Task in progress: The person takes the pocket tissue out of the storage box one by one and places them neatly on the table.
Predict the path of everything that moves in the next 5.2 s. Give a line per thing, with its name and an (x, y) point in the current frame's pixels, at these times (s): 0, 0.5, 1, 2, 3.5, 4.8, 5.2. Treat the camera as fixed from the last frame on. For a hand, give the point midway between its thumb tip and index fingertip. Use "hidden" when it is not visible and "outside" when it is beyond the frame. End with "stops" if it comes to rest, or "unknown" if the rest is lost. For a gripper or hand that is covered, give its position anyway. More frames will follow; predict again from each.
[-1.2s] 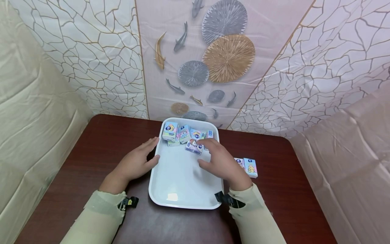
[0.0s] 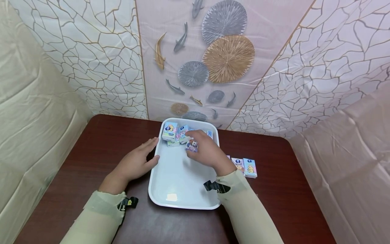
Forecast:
light blue tissue pack with yellow cartoon: (169, 130) (169, 130) (169, 130) (170, 130) (172, 129) (186, 134) (194, 136)
right hand: (190, 142) (186, 138) (184, 133) (178, 130) (179, 130) (192, 134) (199, 135)

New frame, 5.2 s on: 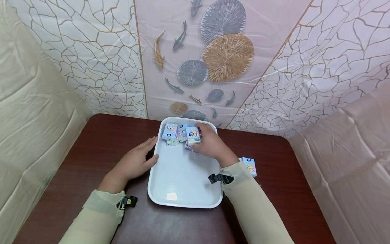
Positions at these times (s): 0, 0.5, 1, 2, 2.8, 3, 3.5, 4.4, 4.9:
light blue tissue pack with yellow cartoon: (193, 136) (200, 137) (208, 140) (242, 152) (261, 159) (263, 161) (266, 164) (263, 168) (262, 168)
right hand: (198, 134) (205, 136) (214, 139) (247, 152) (264, 159) (267, 161) (270, 164) (267, 167) (267, 168)

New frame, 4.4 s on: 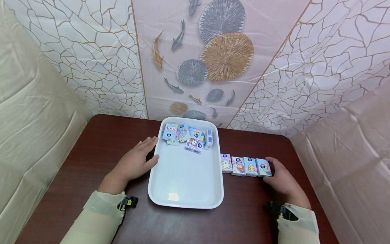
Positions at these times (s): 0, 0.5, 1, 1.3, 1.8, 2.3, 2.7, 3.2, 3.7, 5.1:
right hand: (268, 167) (268, 167) (268, 168) (267, 168) (266, 168) (262, 166) (261, 164) (259, 160) (251, 156) (225, 141)

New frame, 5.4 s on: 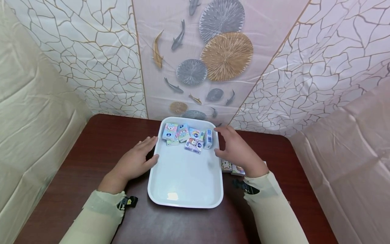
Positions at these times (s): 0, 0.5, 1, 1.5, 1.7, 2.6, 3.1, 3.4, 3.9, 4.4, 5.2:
blue tissue pack with pink and white cartoon: (208, 138) (208, 138) (208, 137) (206, 137) (206, 138) hidden hidden hidden hidden (207, 137) (216, 139)
right hand: (219, 139) (213, 137) (210, 135) (208, 136) (208, 136) (207, 137) (207, 138) (208, 138) (210, 138) (212, 135) (221, 137)

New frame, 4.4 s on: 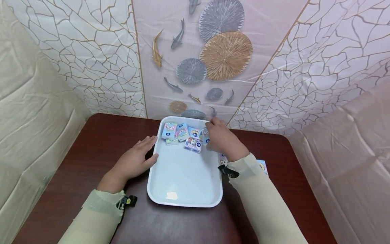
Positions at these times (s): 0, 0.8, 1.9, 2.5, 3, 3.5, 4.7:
blue tissue pack with pink and white cartoon: (207, 136) (216, 139) (229, 148) (235, 152) (244, 155) (253, 159) (273, 165)
right hand: (211, 134) (220, 136) (233, 146) (238, 151) (246, 154) (255, 158) (277, 164)

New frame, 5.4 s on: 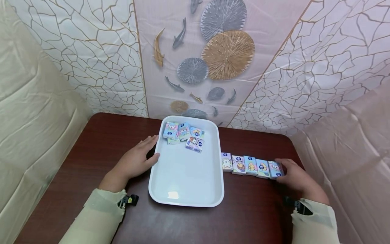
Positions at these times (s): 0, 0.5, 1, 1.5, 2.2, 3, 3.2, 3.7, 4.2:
right hand: (279, 168) (277, 169) (277, 170) (276, 169) (274, 164) (262, 156) (256, 155) (241, 153) (229, 149)

